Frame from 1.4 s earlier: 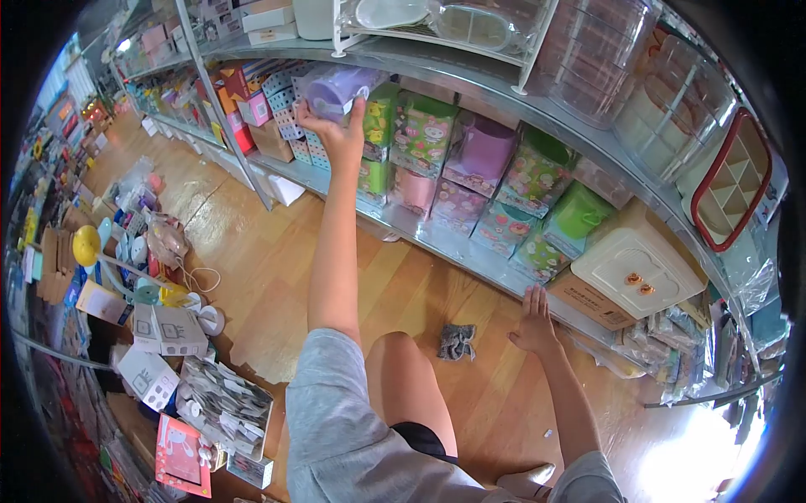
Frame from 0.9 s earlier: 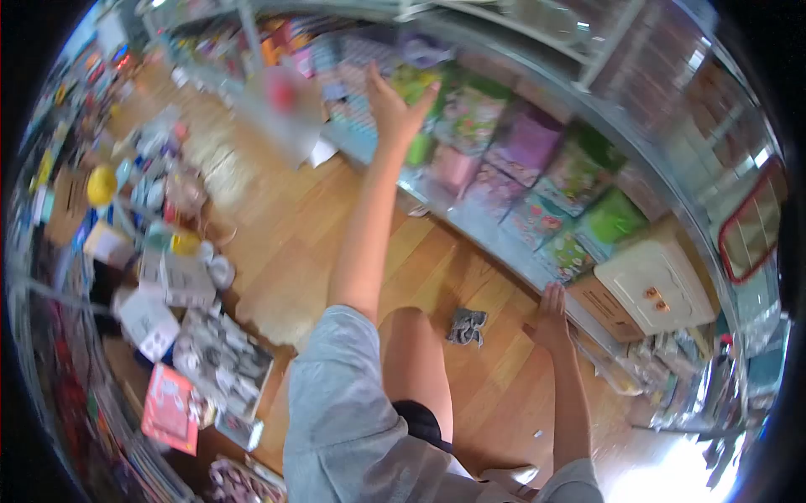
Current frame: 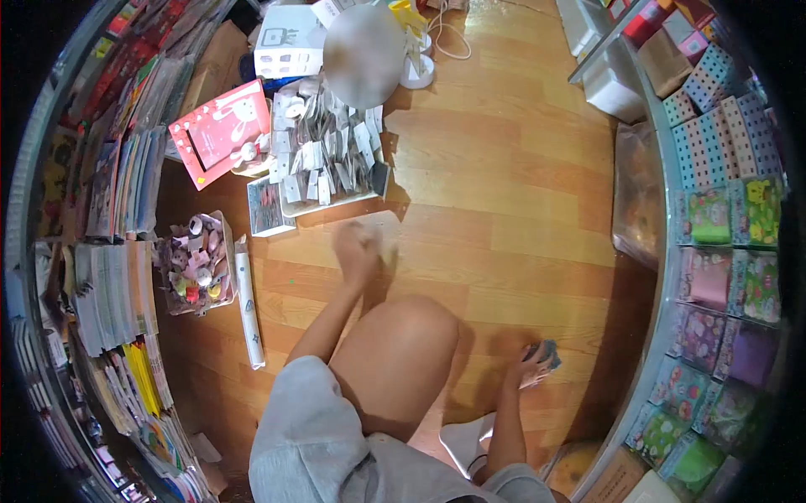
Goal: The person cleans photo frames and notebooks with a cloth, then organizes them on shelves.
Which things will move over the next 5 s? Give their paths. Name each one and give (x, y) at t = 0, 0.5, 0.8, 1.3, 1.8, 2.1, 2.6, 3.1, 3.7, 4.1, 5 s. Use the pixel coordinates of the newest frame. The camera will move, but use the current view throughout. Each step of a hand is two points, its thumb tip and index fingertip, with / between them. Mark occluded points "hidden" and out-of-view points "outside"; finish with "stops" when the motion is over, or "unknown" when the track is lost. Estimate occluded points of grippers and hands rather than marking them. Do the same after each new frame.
gray cleaning cloth: (543, 356) (563, 323) stops
white basket of carded accessories: (327, 145) (333, 192) (355, 291) (366, 275) (517, 238) hidden hidden hidden hidden hidden hidden
left hand: (364, 228)/(355, 227) (347, 244)/(351, 246) (340, 340)/(345, 344) (318, 275)/(339, 271) (332, 192)/(361, 198) (207, 408)/(248, 390) unknown
right hand: (530, 347)/(544, 343) (554, 308)/(571, 310) (504, 288)/(512, 281) (428, 292)/(426, 275) (576, 288)/(578, 249) unknown

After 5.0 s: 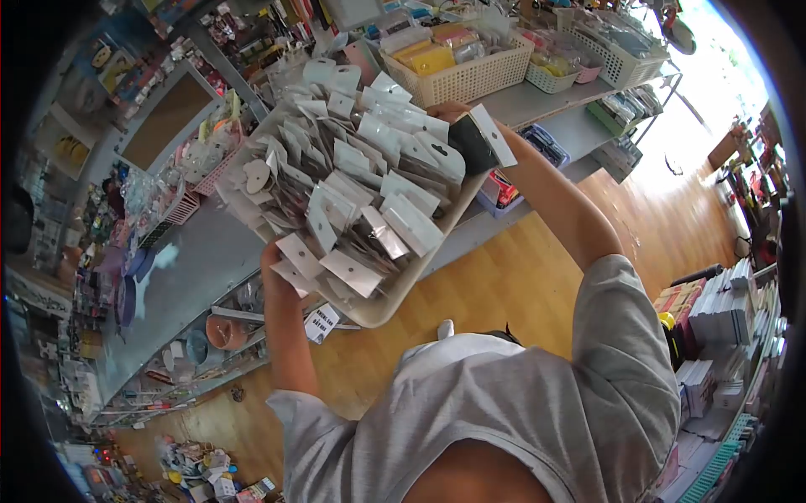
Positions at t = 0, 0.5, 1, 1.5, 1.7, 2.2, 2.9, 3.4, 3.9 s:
white basket of carded accessories: (353, 186) (384, 164) (374, 162) (377, 151) (371, 151) (368, 148) (368, 148) hidden hidden
left hand: (277, 234)/(295, 220) (309, 182)/(316, 185) (303, 170)/(310, 170) (337, 217)/(326, 203) (331, 223)/(321, 211) (342, 240)/(315, 224) (333, 467)/(324, 468) (303, 485)/(308, 490) (242, 487)/(245, 494)
right hand: (429, 121)/(413, 118) (450, 128)/(433, 128) (443, 118)/(431, 126) (565, 229)/(557, 232) (569, 265)/(563, 269) (544, 279)/(543, 280) (407, 326)/(411, 328) (301, 354)/(305, 349) (229, 406)/(233, 406)

